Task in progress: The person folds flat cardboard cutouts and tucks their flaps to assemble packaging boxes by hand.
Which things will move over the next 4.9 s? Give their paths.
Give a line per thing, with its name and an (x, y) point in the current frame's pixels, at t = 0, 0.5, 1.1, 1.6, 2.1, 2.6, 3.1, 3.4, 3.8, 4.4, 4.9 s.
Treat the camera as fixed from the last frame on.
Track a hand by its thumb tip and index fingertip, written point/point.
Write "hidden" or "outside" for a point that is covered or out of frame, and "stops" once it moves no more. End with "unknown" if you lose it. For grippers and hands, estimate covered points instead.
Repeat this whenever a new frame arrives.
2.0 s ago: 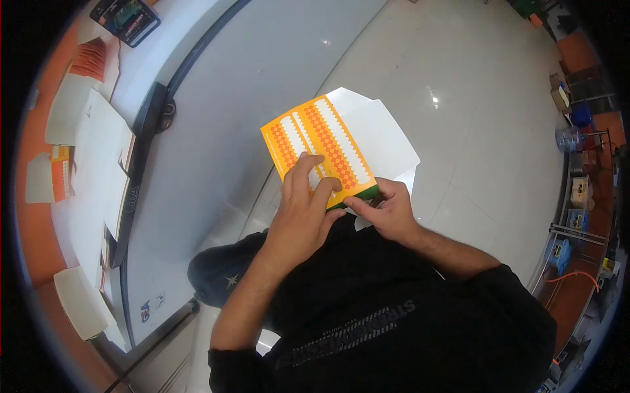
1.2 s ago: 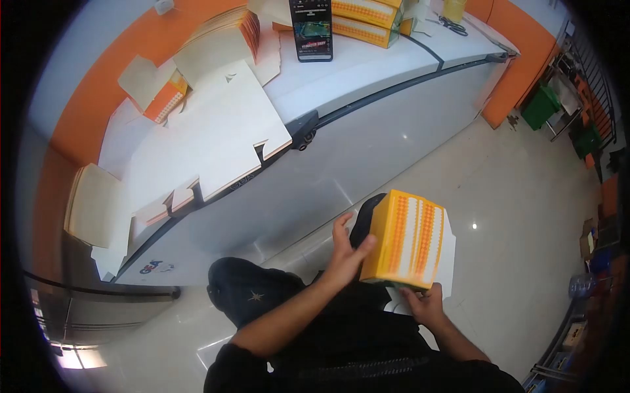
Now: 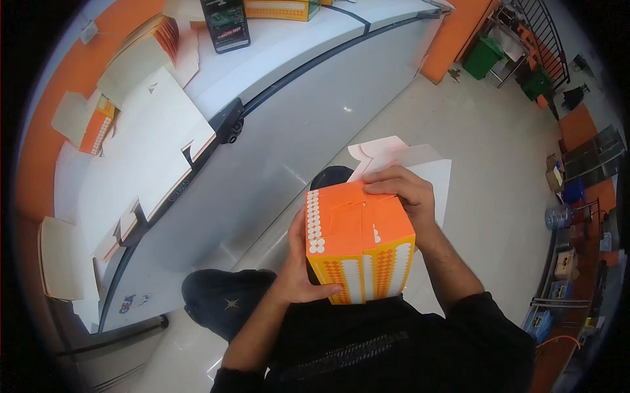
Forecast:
stack of nested yellow-orange boxes: (359, 239) (369, 246) (337, 211) (339, 213) (351, 231) (367, 234) (370, 241) (369, 240) (358, 236) (356, 240) (355, 234)
left hand: (344, 288)/(307, 206) (348, 291)/(315, 207) (309, 207)/(313, 205) (313, 206)/(312, 204) (335, 230)/(312, 196) (348, 268)/(340, 209) (356, 274)/(352, 217) (355, 273)/(351, 214) (343, 245)/(331, 196) (332, 222)/(322, 204) (333, 216)/(330, 201)
right hand: (368, 205)/(366, 185) (366, 213)/(364, 195) (373, 205)/(366, 203) (377, 246)/(374, 242) (401, 208)/(378, 213) (397, 205)/(384, 217) (392, 194)/(376, 207) (388, 191)/(371, 203) (374, 217)/(361, 228) (363, 223)/(354, 227) (361, 221)/(355, 223)

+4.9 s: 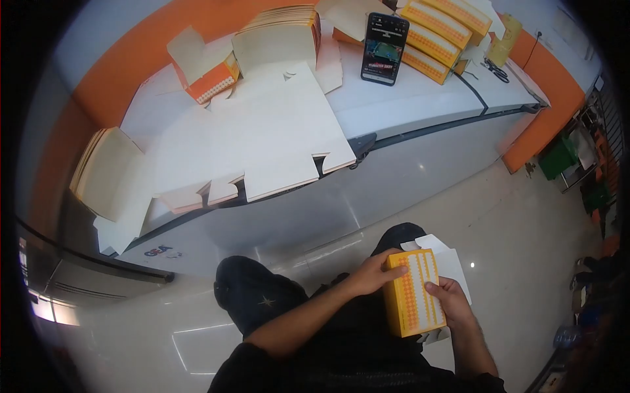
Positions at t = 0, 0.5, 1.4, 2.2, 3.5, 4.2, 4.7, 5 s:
stack of nested yellow-orange boxes: (414, 292) (416, 291) (421, 296) (421, 296) (422, 278) (415, 282) stops
yellow-orange box with open lid: (209, 74) (209, 74) (183, 66) (498, 214) (446, 281) (437, 289) stops
left hand: (407, 270)/(405, 255) (390, 267)/(383, 238) (151, 53)/(149, 58) (509, 193)/(500, 144) (420, 253)/(419, 230) (432, 268)/(426, 235) (431, 273)/(428, 234) (434, 274)/(428, 235)
right hand: (427, 284)/(419, 283) (434, 282)/(426, 284) (465, 273)/(460, 265) (478, 289)/(509, 272) (460, 272)/(457, 258) (443, 260)/(443, 244) (437, 259)/(440, 243) (438, 262)/(438, 245)

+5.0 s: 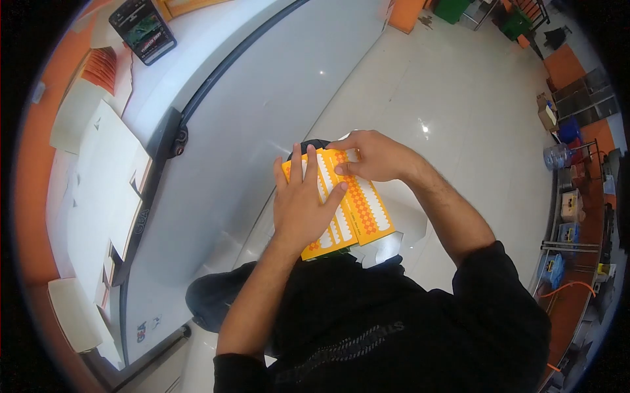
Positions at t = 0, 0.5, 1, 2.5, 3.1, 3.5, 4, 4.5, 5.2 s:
stack of nested yellow-orange boxes: (321, 212) (325, 214) (325, 220) (329, 222) (328, 223) (330, 223) (330, 225) (326, 204) (322, 200)
yellow-orange box with open lid: (365, 199) (366, 203) (356, 191) stops
left hand: (341, 188)/(307, 150) (342, 189)/(311, 151) (335, 184)/(305, 149) (337, 183)/(309, 151) (335, 184)/(307, 152) (335, 186)/(306, 152) (341, 186)/(308, 154) (359, 247)/(360, 199) (353, 252)/(360, 199)
right hand: (337, 171)/(329, 151) (339, 170)/(330, 151) (379, 244)/(380, 224) (365, 240)/(363, 229) (361, 240)/(362, 228) (362, 242)/(365, 231) (362, 242)/(366, 231) (383, 240)/(380, 230) (382, 236)/(381, 229)

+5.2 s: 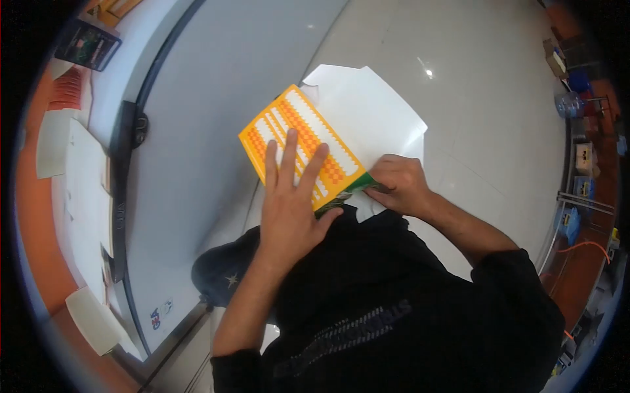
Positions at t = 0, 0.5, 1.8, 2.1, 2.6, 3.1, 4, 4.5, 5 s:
stack of nested yellow-orange boxes: (287, 155) (288, 156) (293, 155) (292, 155) (297, 157) (304, 163) (285, 212) (278, 215) (291, 210)
yellow-orange box with open lid: (325, 136) (324, 135) (324, 135) (323, 134) (328, 138) (336, 147) (334, 207) (328, 207) (334, 192)
right hand: (368, 188)/(365, 179) (357, 195)/(357, 188) (323, 86)/(315, 92) (313, 91)/(305, 86) (301, 99)/(297, 91) (296, 113)/(297, 111) (294, 181)/(291, 151) (281, 163)/(279, 139) (326, 124)/(314, 132)

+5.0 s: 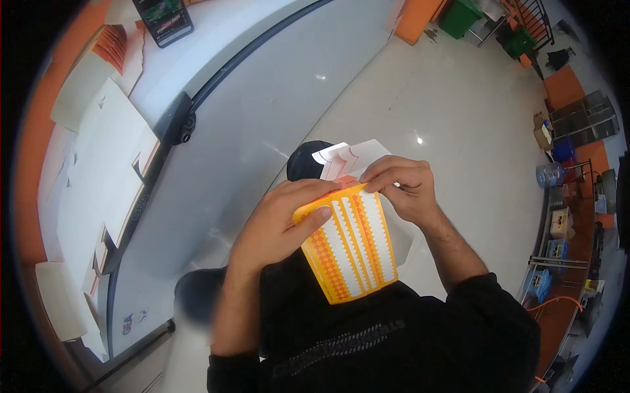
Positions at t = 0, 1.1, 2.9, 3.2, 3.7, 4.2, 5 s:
stack of nested yellow-orange boxes: (338, 246) (340, 244) (287, 206) (305, 209) (312, 203) stops
yellow-orange box with open lid: (376, 236) (373, 234) (320, 181) (332, 194) (339, 186) (335, 189) (337, 192)
yellow-orange box with open lid: hidden hidden hidden (410, 7) (366, 180) (363, 180) (360, 180)
left hand: (328, 210)/(334, 188) (327, 208)/(334, 188) (263, 196)/(248, 168) (280, 193)/(272, 174) (289, 181)/(273, 161) (334, 213)/(315, 171) unknown
right hand: (375, 183)/(368, 187) (344, 189)/(340, 176) unknown

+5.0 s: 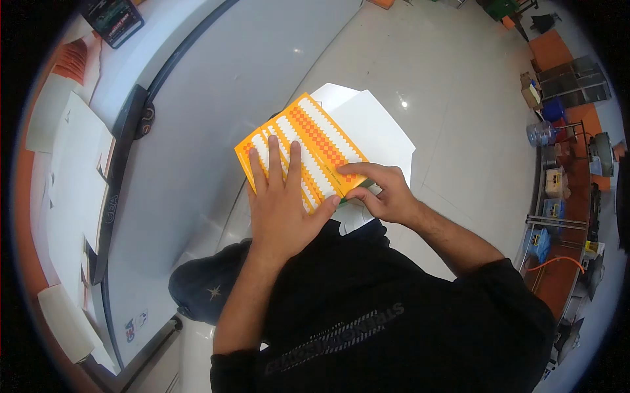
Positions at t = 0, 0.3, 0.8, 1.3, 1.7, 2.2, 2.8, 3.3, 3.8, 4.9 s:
stack of nested yellow-orange boxes: (281, 170) (282, 171) (285, 168) (283, 167) (282, 167) (282, 167) (282, 169) (280, 169) (282, 172) (291, 183)
yellow-orange box with open lid: (306, 158) (307, 159) (307, 162) (305, 162) (305, 161) (306, 162) (305, 160) (304, 158) (307, 155) (324, 169)
yellow-orange box with open lid: (330, 142) (328, 143) (330, 148) (325, 147) (326, 148) (327, 148) (328, 144) (322, 151) (323, 149) (340, 160)
right hand: (348, 194)/(341, 170) (347, 197)/(333, 173) (364, 203)/(357, 178) (358, 196)/(361, 187) (356, 196)/(358, 187) (351, 197)/(352, 189) (372, 178)/(358, 169) (331, 188)/(331, 196) (317, 107)/(311, 97) (311, 114)/(309, 113)

